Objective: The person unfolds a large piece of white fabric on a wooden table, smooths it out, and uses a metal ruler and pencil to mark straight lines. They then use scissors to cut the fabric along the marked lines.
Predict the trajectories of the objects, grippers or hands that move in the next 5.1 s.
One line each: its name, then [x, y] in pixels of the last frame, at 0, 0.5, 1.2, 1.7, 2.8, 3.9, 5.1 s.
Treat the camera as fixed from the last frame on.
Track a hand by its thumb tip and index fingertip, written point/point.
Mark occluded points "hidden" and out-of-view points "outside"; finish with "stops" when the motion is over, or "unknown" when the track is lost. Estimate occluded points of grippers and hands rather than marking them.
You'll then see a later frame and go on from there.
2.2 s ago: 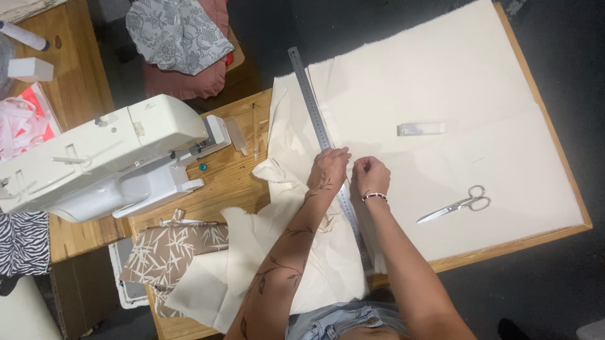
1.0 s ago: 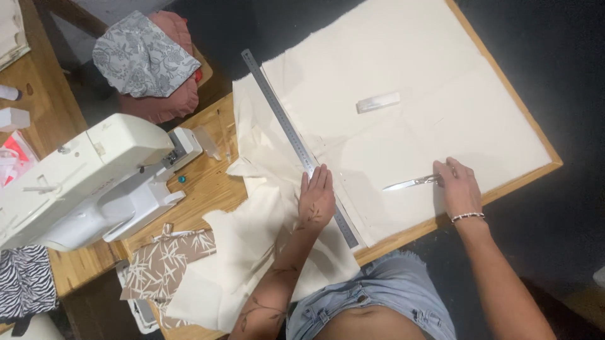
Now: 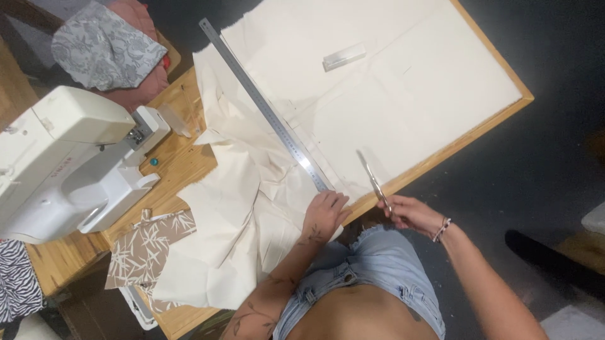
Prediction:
metal scissors: [375, 185] [374, 227] [368, 223] [362, 214] [355, 205] [355, 204] [347, 195]
left hand: [352, 211]/[347, 198] [347, 205]/[345, 207] stops
right hand: [390, 215]/[381, 211] [375, 252]/[395, 254] [365, 245]/[384, 251] [357, 235]/[378, 242] [350, 225]/[371, 233] [350, 225]/[369, 233] [341, 215]/[362, 225]

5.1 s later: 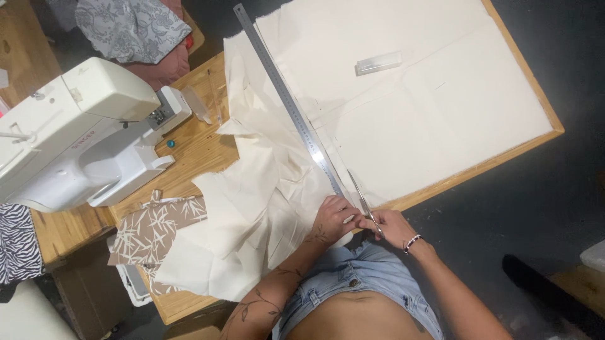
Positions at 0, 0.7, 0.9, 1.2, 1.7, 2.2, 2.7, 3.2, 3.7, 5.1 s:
metal scissors: [364, 202] [360, 193] [362, 196] [356, 189] [354, 182] [351, 176] [343, 165] [338, 157] [338, 157] [332, 145]
right hand: [356, 222]/[374, 234] [353, 212]/[371, 225] [356, 215]/[372, 227] [347, 203]/[365, 217] [342, 197]/[362, 214] [343, 192]/[362, 204] [333, 183]/[353, 195] [325, 168]/[346, 185] [328, 169]/[348, 187] [320, 154]/[340, 172]

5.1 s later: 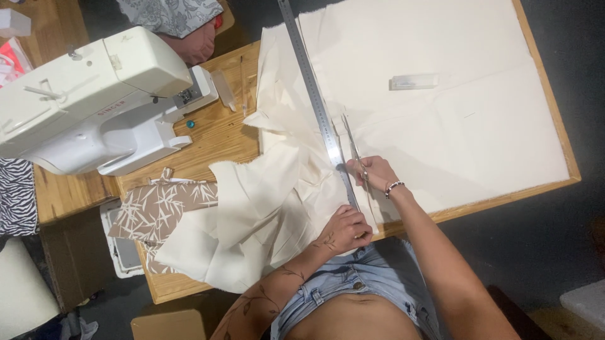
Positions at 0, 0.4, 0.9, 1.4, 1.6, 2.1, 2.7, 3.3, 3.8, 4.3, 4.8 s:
metal scissors: [355, 153] [377, 177] [476, 169] [485, 169] [451, 170] [389, 189] [394, 186] [380, 180] [377, 182] [362, 158] [361, 154]
narrow cream fabric strip: [362, 196] [362, 196] [362, 196] [370, 163] stops
left hand: [371, 232]/[368, 232] [355, 219]/[352, 215] [357, 163]/[359, 155] [395, 220]/[396, 199] [366, 163]/[366, 155] [350, 94]/[344, 68] [356, 119]/[356, 99] [392, 237]/[386, 209] [384, 249]/[390, 213] [384, 250]/[395, 208] [381, 253]/[389, 214]
right hand: [343, 161]/[358, 181] [373, 193]/[383, 212] [447, 179]/[502, 159] [454, 182]/[509, 160] [429, 181]/[468, 159] [377, 197]/[405, 175] [378, 209]/[394, 209] [375, 200]/[389, 218] [371, 196]/[386, 212] [352, 172]/[368, 189] [349, 168]/[364, 186]

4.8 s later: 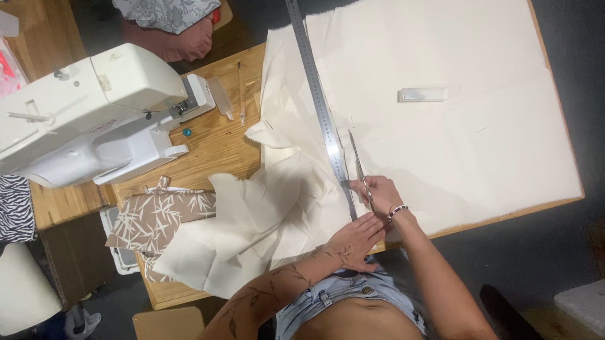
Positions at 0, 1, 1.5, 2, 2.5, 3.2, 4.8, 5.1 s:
metal scissors: [360, 169] [357, 160] [354, 152] [380, 174] [408, 184] [375, 160] [341, 133] [358, 129]
flat cream fabric panel: [444, 116] [444, 116] [444, 116] [444, 116] [435, 120] [429, 106] stops
crumpled cream fabric: [276, 189] [276, 189] [276, 189] [274, 191] [255, 192] [249, 202] stops
long metal ruler: [323, 114] [323, 114] [323, 114] [323, 114] [305, 108] stops
narrow cream fabric strip: [352, 170] [352, 170] [352, 170] [353, 180] [329, 181] [334, 132] [329, 155] [307, 244]
left hand: [377, 268]/[387, 229] [379, 271]/[382, 236] [382, 269]/[383, 233] [367, 245]/[371, 219] [321, 234]/[328, 214] [327, 135]/[313, 123] [328, 149]/[322, 144] [289, 194]/[277, 187]
right hand: [347, 183]/[362, 201] [342, 172]/[358, 191] [337, 164]/[355, 183] [380, 188]/[384, 211] [400, 198]/[406, 213] [384, 174]/[391, 189] [342, 151]/[364, 154] [361, 145]/[378, 156]

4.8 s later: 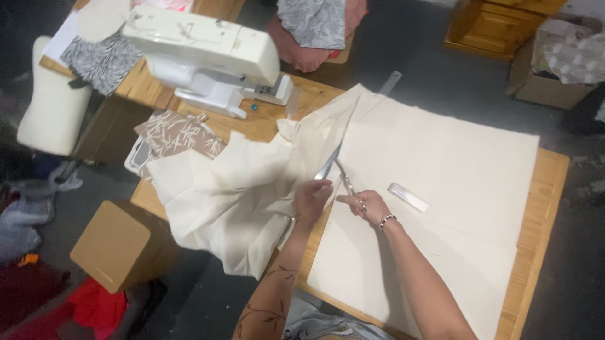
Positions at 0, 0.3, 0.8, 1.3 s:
metal scissors: [348, 185] [361, 191] hidden hidden
narrow cream fabric strip: [326, 187] [281, 217] [122, 184] [126, 156]
left hand: [331, 189]/[331, 183] [281, 191]/[277, 179] [103, 174]/[102, 173] [123, 140]/[115, 138]
right hand: [339, 197]/[353, 212] [355, 203]/[361, 220] unknown

